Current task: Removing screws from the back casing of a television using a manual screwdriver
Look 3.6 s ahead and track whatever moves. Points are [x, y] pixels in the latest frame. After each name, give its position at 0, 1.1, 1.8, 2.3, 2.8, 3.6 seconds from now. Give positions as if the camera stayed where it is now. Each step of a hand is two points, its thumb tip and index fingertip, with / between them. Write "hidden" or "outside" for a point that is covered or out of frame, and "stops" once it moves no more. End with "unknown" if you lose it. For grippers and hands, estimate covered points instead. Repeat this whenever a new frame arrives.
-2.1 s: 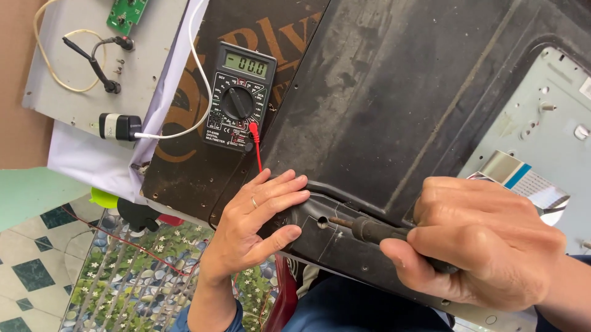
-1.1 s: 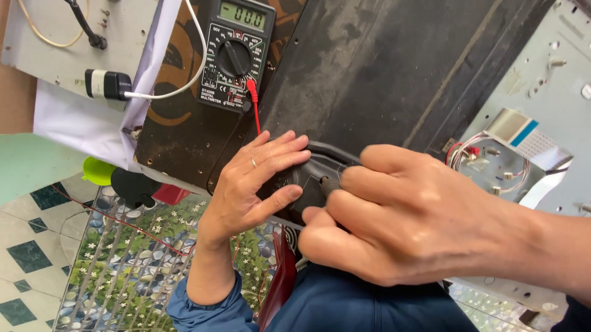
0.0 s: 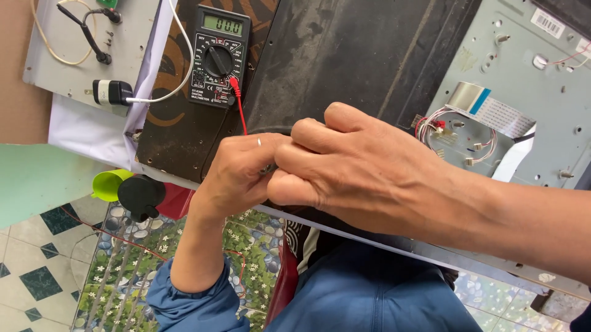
left hand: [290, 163]/[295, 157] [296, 162]/[295, 149] [310, 160]/[293, 162] [318, 158]/[301, 144] [307, 157]/[305, 152] [309, 157]/[303, 147]
right hand: [300, 162]/[301, 181] [245, 155]/[269, 154] [273, 129]/[285, 132] [312, 120]/[311, 114] [277, 115]/[296, 123] [266, 107]/[294, 117]

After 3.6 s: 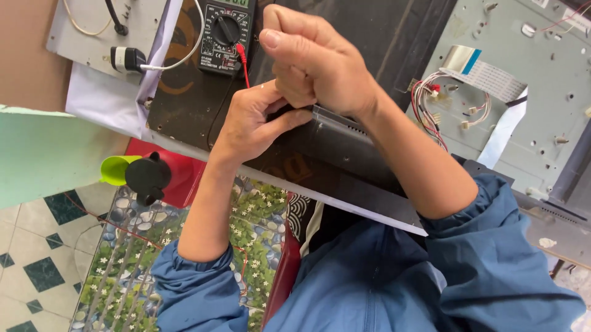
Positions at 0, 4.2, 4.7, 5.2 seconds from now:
right hand: [269, 36]/[295, 53] [590, 306]/[576, 308] [566, 280]/[571, 271] [558, 281]/[562, 273]

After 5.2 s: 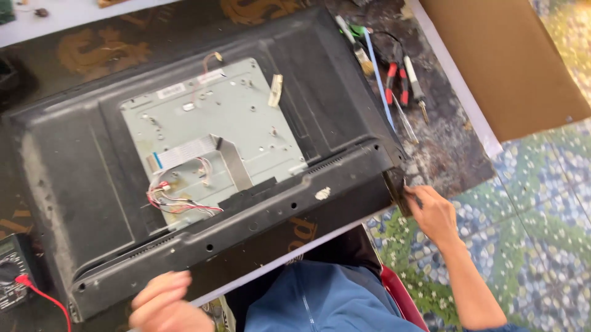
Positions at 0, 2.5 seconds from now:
left hand: [163, 317]/[176, 296] [206, 258]/[155, 230]
right hand: [411, 197]/[409, 189] [457, 182]/[453, 194]

